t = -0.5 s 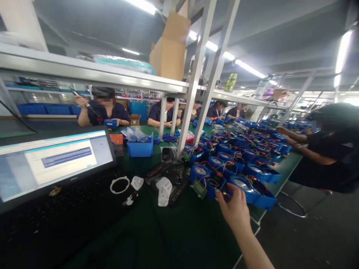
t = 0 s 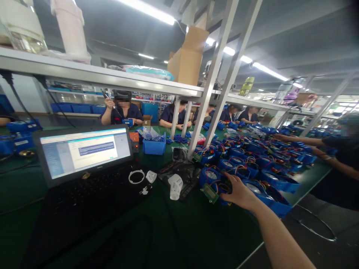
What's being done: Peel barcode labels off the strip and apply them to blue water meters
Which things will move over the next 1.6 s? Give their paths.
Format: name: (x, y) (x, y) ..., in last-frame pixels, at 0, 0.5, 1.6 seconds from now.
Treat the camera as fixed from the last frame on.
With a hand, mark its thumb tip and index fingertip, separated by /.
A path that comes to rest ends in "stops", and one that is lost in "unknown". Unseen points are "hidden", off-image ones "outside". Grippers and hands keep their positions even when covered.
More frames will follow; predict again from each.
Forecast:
blue water meter with circuit board: (215, 185) (211, 227) (206, 238)
right hand: (223, 193)/(226, 173) (226, 249)/(223, 201) (225, 220)/(211, 216)

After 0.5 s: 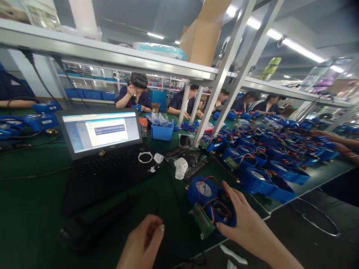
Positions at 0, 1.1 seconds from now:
blue water meter with circuit board: (211, 202) (205, 210)
left hand: (161, 223)/(161, 228) (190, 200)/(188, 195)
right hand: (222, 218)/(225, 182) (224, 197)/(211, 195)

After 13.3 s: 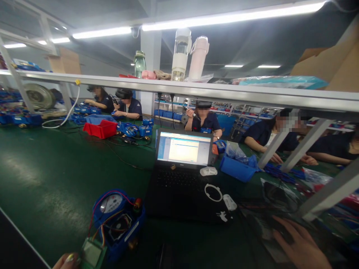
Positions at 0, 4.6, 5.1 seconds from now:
black computer mouse: (280, 230) (296, 222) (296, 222)
right hand: (276, 231)/(274, 218) outside unknown

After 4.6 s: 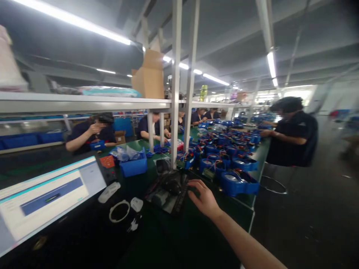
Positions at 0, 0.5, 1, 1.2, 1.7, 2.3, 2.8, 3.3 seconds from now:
blue water meter with circuit board: (238, 182) (238, 182) (234, 187) (234, 190) (223, 190) (229, 197) (186, 253) hidden
right hand: (189, 191)/(187, 184) (252, 180)/(253, 185) (248, 180)/(250, 181) (244, 182)/(247, 189) (231, 192)/(232, 200) (238, 201)/(240, 209) (218, 234)/(216, 250) unknown

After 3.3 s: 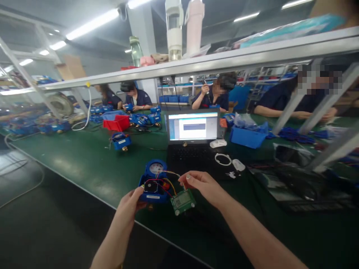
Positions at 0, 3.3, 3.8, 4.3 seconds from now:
blue water meter with circuit board: (155, 185) hidden hidden (146, 169)
right hand: (184, 176)/(179, 183) (282, 179)/(281, 171) (281, 181)/(280, 172) (280, 179)/(282, 170)

